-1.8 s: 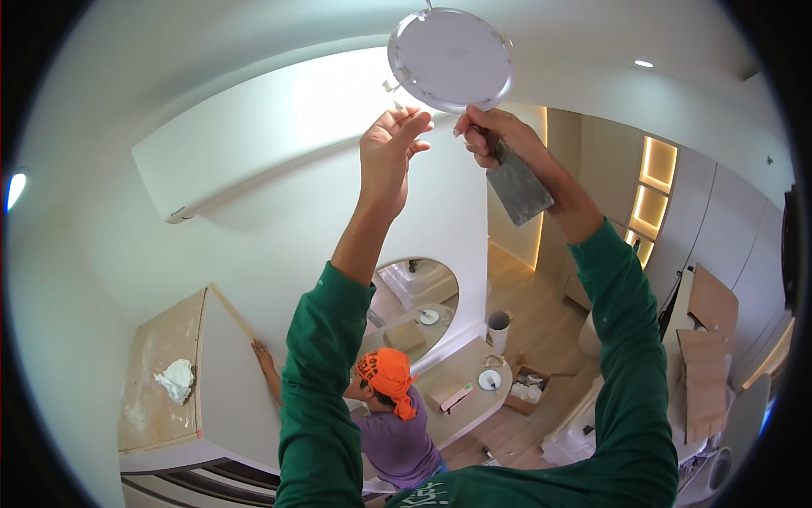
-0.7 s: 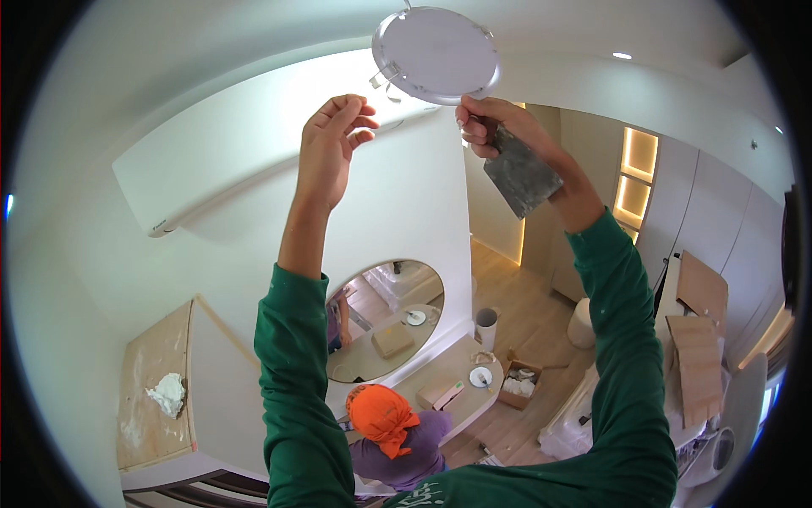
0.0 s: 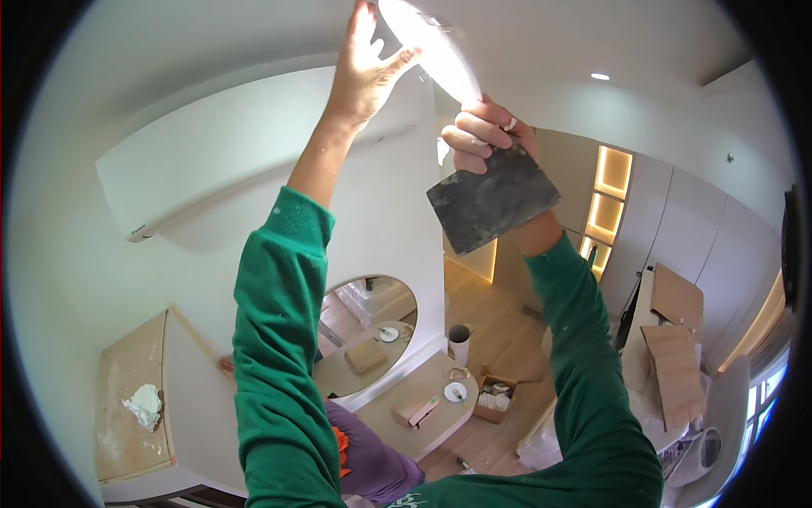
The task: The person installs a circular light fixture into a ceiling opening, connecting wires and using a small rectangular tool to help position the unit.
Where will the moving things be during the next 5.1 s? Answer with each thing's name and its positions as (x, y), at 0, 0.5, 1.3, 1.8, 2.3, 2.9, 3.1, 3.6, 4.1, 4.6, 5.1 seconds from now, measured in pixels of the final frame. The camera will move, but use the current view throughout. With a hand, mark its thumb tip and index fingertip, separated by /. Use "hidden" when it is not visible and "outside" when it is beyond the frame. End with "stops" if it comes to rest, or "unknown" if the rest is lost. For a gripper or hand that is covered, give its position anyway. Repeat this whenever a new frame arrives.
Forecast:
round white LED light fixture: (430, 47) (431, 54) (416, 68) (418, 68) (415, 66) (415, 67) (413, 66) (425, 62) (421, 73) (405, 65) (407, 64)
rectangular metal putty scraper: (492, 194) (498, 209) (479, 456) (571, 154) (514, 73) (518, 72) (508, 82) (516, 114) (506, 102) (502, 167) (481, 164)
left hand: (418, 47)/(372, 6) (426, 40)/(398, 29) (390, 57)/(383, 46) (386, 55)/(377, 39) (378, 56)/(367, 33) (395, 48)/(365, 34) (379, 57)/(363, 36) (392, 53)/(369, 24) (388, 62)/(363, 32) (375, 59)/(352, 34) (373, 57)/(349, 29)
right hand: (491, 102)/(510, 127) (477, 116)/(478, 148) (482, 443)/(484, 442) (557, 145)/(581, 130) (498, 69)/(524, 46) (496, 72)/(526, 49) (492, 80)/(523, 59) (498, 111)/(528, 90) (485, 105)/(517, 81) (484, 112)/(485, 111) (458, 106)/(460, 109)

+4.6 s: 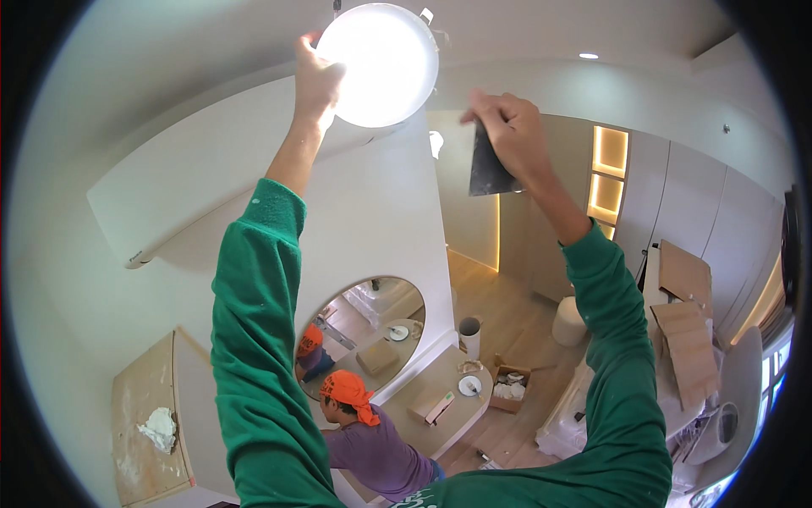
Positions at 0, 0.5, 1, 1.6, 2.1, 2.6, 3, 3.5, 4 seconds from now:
round white LED light fixture: (377, 65) (379, 63) (359, 67) (371, 71) (355, 84) (355, 84) hidden hidden hidden
rectangular metal putty scraper: (492, 163) (470, 161) (469, 206) (526, 441) (506, 481) (500, 495) outside outside outside
left hand: (347, 61)/(321, 38) (344, 60)/(316, 33) (342, 61)/(305, 34) (320, 22)/(328, 34) unknown
right hand: (467, 106)/(468, 104) (438, 102)/(441, 104) (436, 145)/(444, 160) (525, 416)/(518, 425) (528, 457)/(518, 462) (525, 469)/(512, 470) (430, 480)/(421, 472) outside/(391, 497) outside

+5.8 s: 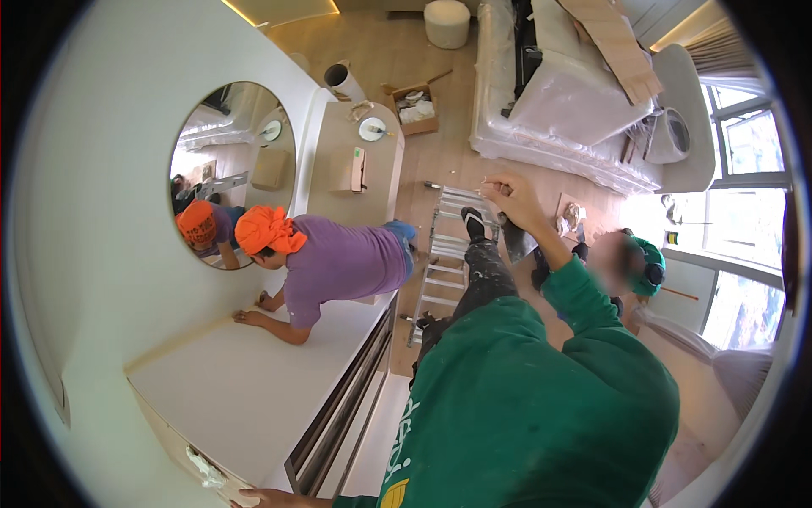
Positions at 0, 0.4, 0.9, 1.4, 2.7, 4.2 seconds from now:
rectangular metal putty scraper: (518, 239) (530, 239) (532, 237) (556, 198) (535, 178) (549, 188)
left hand: (232, 489)/(225, 502) (240, 482)/(237, 500) (402, 227)/(379, 218) (453, 174)/(434, 166) (502, 121)/(505, 94) (536, 102)/(536, 96)
right hand: (486, 190)/(484, 185) (502, 190)/(508, 198) (521, 188)/(518, 187) (535, 149)/(533, 151) (518, 103)/(509, 108) (555, 114)/(549, 113)

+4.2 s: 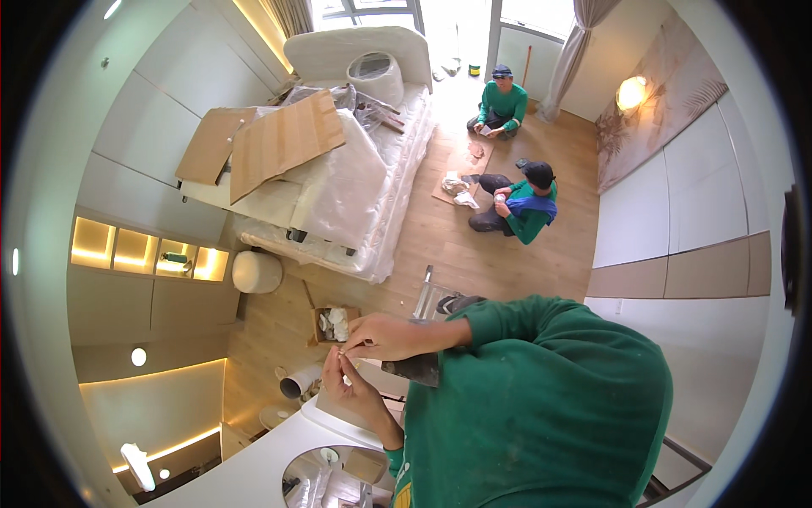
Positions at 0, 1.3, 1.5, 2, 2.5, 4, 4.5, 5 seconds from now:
rectangular metal putty scraper: (414, 367) (434, 349) (431, 351) (419, 352) (388, 359) hidden hidden hidden
left hand: (342, 358)/(336, 350) (363, 380)/(369, 346) (362, 385)/(369, 351) (403, 349)/(396, 336) (368, 384)/(369, 378) unknown
right hand: (352, 358)/(351, 351) (374, 380)/(369, 374) (365, 365)/(369, 362) (350, 332)/(367, 345) (350, 308)/(337, 295) unknown

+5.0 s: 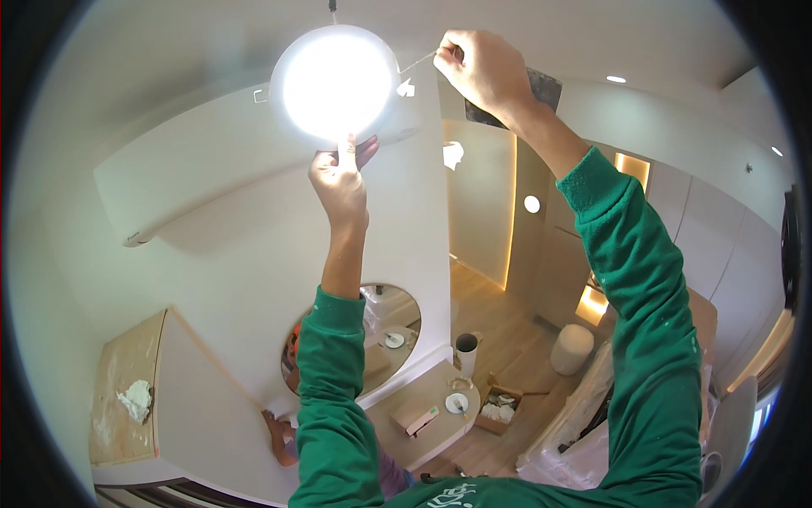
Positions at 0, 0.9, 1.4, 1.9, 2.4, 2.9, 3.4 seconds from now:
rectangular metal putty scraper: (523, 98) (451, 178) (472, 173) (490, 164) (488, 130) (465, 108) (441, 145)
left hand: (347, 133)/(356, 145) (350, 137)/(362, 129) (351, 132)/(365, 131) (343, 134)/(360, 124) (353, 130)/(365, 118) (357, 124)/(363, 113) (358, 126)/(372, 117)
right hand: (439, 55)/(448, 60) (401, 103)/(402, 103) (412, 104)/(414, 101) (410, 105)/(412, 114) (375, 107)/(391, 92) (339, 106)/(373, 98) (356, 100)/(375, 105)

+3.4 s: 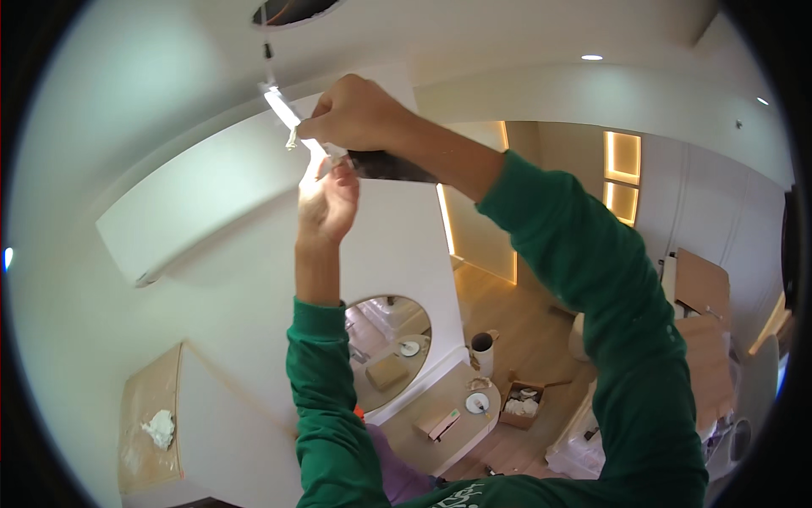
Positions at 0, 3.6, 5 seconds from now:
rectangular metal putty scraper: (392, 165) (309, 167) (388, 177)
left hand: (321, 156)/(332, 145) (255, 160)/(239, 144) (317, 170)/(294, 152)
right hand: (304, 139)/(325, 138) (240, 160)/(266, 148) (291, 145)/(318, 154)

